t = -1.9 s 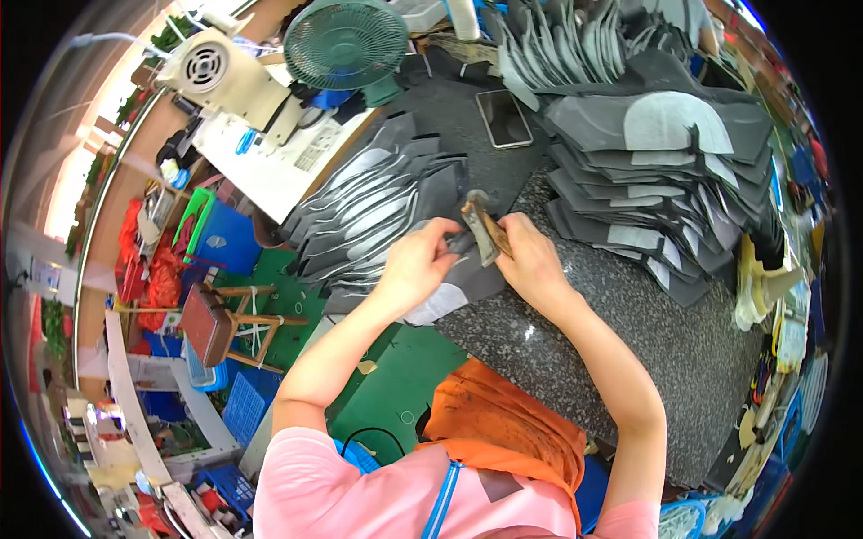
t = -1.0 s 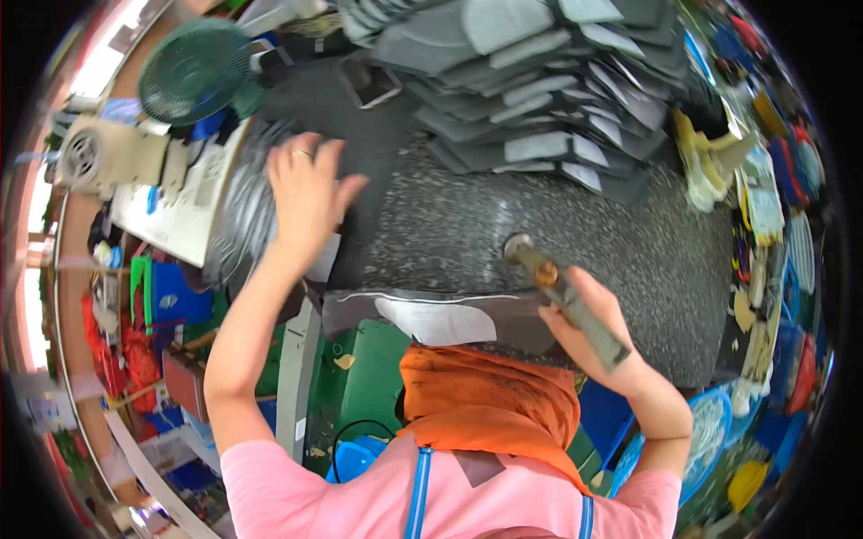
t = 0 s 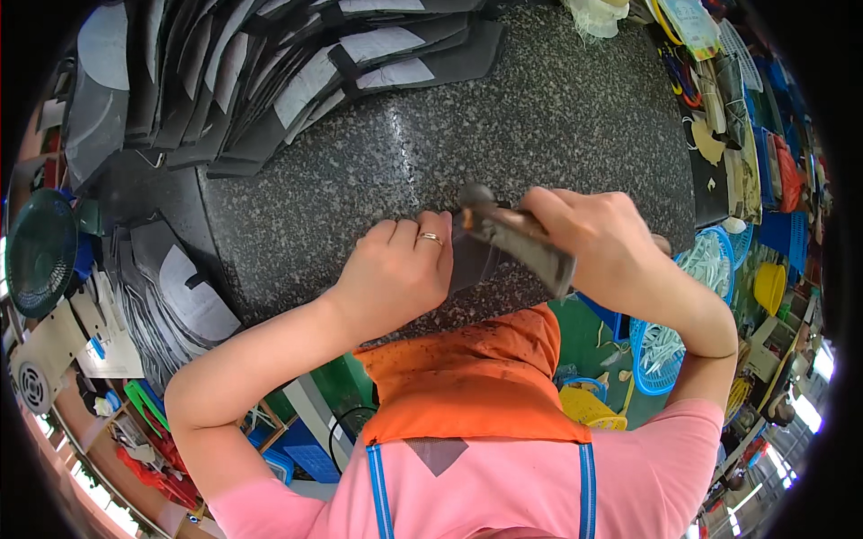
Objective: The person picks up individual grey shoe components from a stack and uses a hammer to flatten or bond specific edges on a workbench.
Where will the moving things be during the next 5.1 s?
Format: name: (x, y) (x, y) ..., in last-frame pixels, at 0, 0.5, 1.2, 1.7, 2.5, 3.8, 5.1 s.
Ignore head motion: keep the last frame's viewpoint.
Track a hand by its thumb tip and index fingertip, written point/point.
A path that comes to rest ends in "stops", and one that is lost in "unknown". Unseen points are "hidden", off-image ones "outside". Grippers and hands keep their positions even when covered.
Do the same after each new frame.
hammer with wooden handle: (510, 232) (476, 226) (541, 226) (554, 200) (555, 190) (467, 238) (364, 287)
grey shoe piece with white patch: (384, 290) (389, 303) (419, 286) (443, 266) (470, 243) (457, 260) (458, 220)
left hand: (428, 248)/(435, 228) (385, 289)/(376, 258) (441, 248)/(434, 226) (444, 236)/(465, 221) (446, 217)/(462, 199) (389, 265)/(391, 254) (348, 317)/(344, 296)
right hand: (523, 237)/(546, 220) (495, 246)/(515, 225) (538, 245)/(556, 231) (558, 219)/(572, 207) (557, 210)/(569, 192) (465, 254)/(482, 238) (368, 290)/(406, 265)

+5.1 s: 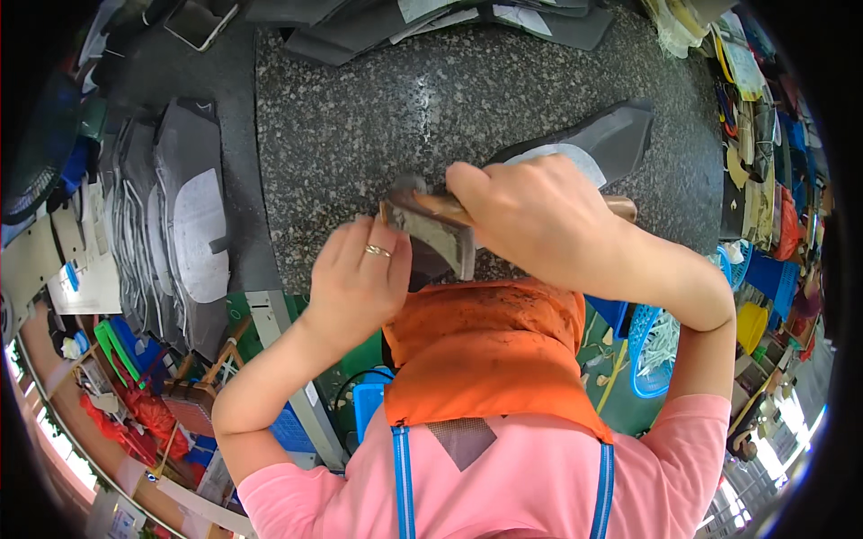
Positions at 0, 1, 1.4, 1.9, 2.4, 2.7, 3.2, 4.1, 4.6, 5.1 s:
hammer with wooden handle: (442, 216) (682, 152) (278, 185) (361, 199) (640, 205) (626, 191) (597, 209) (635, 178) (613, 180) (597, 166)
grey shoe piece with white patch: (198, 236) (183, 225) (213, 228) (333, 249) (450, 216) (459, 217) (452, 239) (529, 213) (542, 199) (541, 201)
left hand: (391, 257)/(398, 230) (220, 147)/(143, 138) (235, 207)/(207, 195) (192, 217)/(187, 185) (526, 178)/(525, 169) (532, 190)/(549, 176) (502, 210)/(516, 197) (516, 187)/(533, 179) (528, 167)/(534, 157) (488, 181)/(499, 172)
right hand: (450, 219)/(493, 201) (621, 148)/(624, 145) (318, 189)/(317, 162) (357, 199)/(357, 174) (624, 223)/(632, 196) (623, 219)/(629, 203) (604, 219)/(620, 207) (624, 194)/(641, 179) (617, 195)/(626, 179) (589, 192)/(608, 184)

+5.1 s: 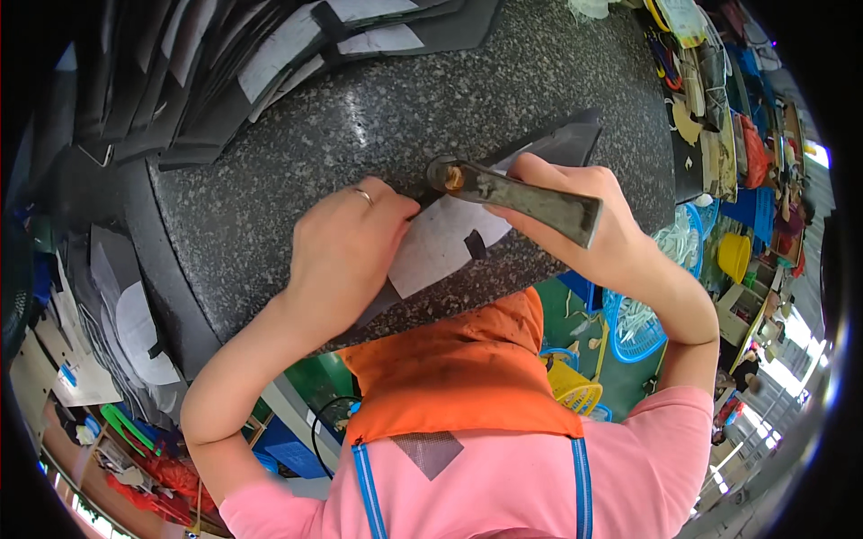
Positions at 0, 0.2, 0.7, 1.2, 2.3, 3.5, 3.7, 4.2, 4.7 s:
hammer with wooden handle: (502, 193) (481, 205) (426, 267) (377, 300) (672, 169) (565, 191) stops
grey shoe piece with white patch: (456, 232) (453, 236) (444, 249) (428, 242) hidden hidden hidden hidden hidden
grey shoe piece with white patch: (140, 330) (140, 330) (140, 330) (140, 330) (140, 330) (225, 368) (312, 280) (165, 7) (204, 334)
left hand: (396, 224)/(403, 214) (390, 233)/(396, 227) (345, 270)/(351, 263) (314, 287)/(317, 279) unknown
right hand: (502, 217)/(525, 200) (488, 230)/(502, 209) (449, 260)/(455, 238) (408, 280)/(430, 257) (612, 160)/(631, 131) (493, 87)/(513, 51) unknown

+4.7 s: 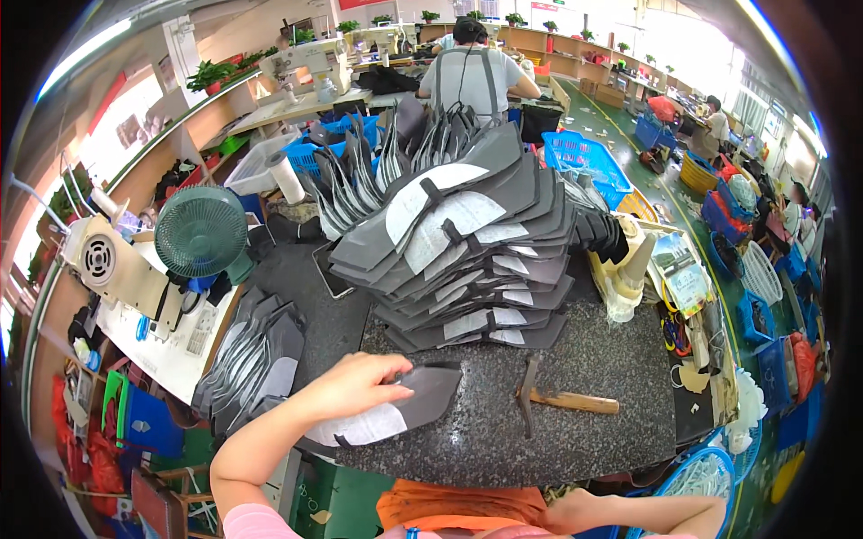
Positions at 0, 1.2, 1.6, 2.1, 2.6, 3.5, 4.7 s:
hammer with wooden handle: (557, 399) (556, 418) (541, 414) (524, 423) (556, 407) (544, 402) (461, 434)
grey shoe piece with white patch: (357, 415) (450, 440) (448, 443) (454, 462) (501, 439) (508, 429) (481, 440)
left hand: (411, 395)/(407, 373) (489, 439)/(501, 431) (478, 442)/(487, 433) (472, 439)/(463, 434) (492, 433)/(503, 427) (481, 429)/(490, 418) (417, 444)/(424, 440)
right hand: (541, 527)/(547, 520) (567, 448)/(569, 434) (544, 442)/(560, 433) (538, 445)/(553, 437) (566, 434)/(576, 423) (544, 433)/(556, 421) (483, 460)/(498, 445)

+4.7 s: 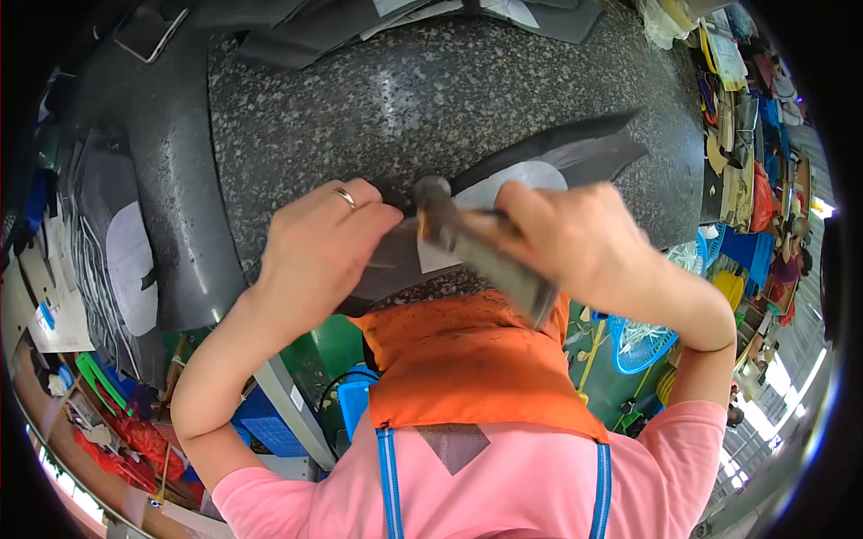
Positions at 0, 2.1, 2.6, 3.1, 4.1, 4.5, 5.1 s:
hammer with wooden handle: (479, 236) (649, 124) (652, 114) (657, 92) (591, 144) (407, 212) (414, 183)
grey shoe piece with white patch: (131, 267) hidden hidden hidden (169, 243) (173, 312) (369, 325)
right hand: (499, 246)/(522, 219) (628, 142)/(658, 124) (632, 136)/(653, 123) (638, 118)/(650, 106) (577, 165)/(606, 140) (435, 223)/(438, 199) (440, 202)/(446, 167)

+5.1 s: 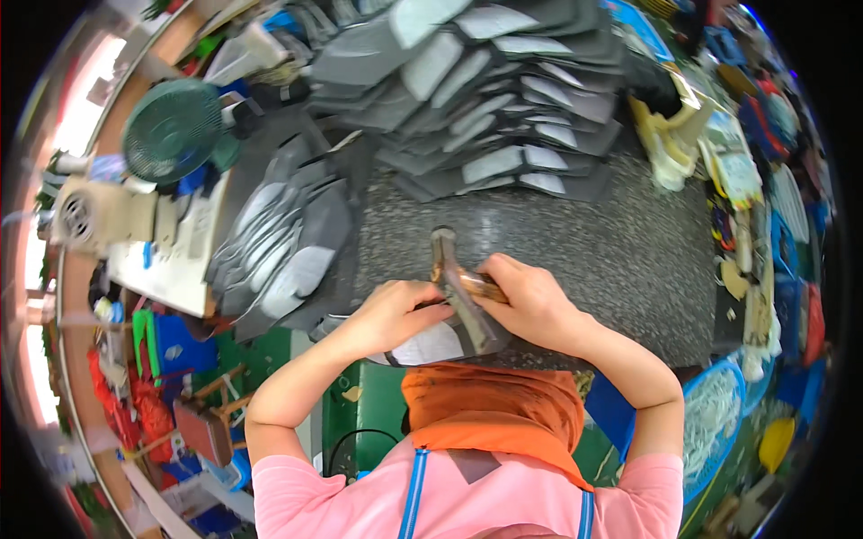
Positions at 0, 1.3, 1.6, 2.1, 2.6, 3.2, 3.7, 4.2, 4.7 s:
hammer with wooden handle: (465, 284) (580, 311) (565, 313) (608, 300) (592, 322) (614, 291) (565, 319) (527, 336) (501, 317)
grey shoe piece with white patch: (415, 340) (484, 331) (488, 336) (525, 324) (531, 326) (554, 312) (540, 319) (525, 319) (511, 317)
left hand: (448, 314)/(445, 306) (516, 316)/(527, 308) (511, 316)/(509, 315) (544, 295)/(549, 286) (523, 307)/(538, 298) (535, 302)/(544, 295) (507, 304)/(515, 298) (470, 309)/(478, 301) (429, 320)/(437, 312)
right hand: (479, 300)/(485, 278) (585, 322)/(605, 315) (568, 321)/(589, 314) (617, 318)/(627, 305) (602, 326)/(613, 317) (611, 309)/(622, 299) (571, 324)/(590, 317) (556, 335)/(530, 306) (510, 326)/(528, 315)

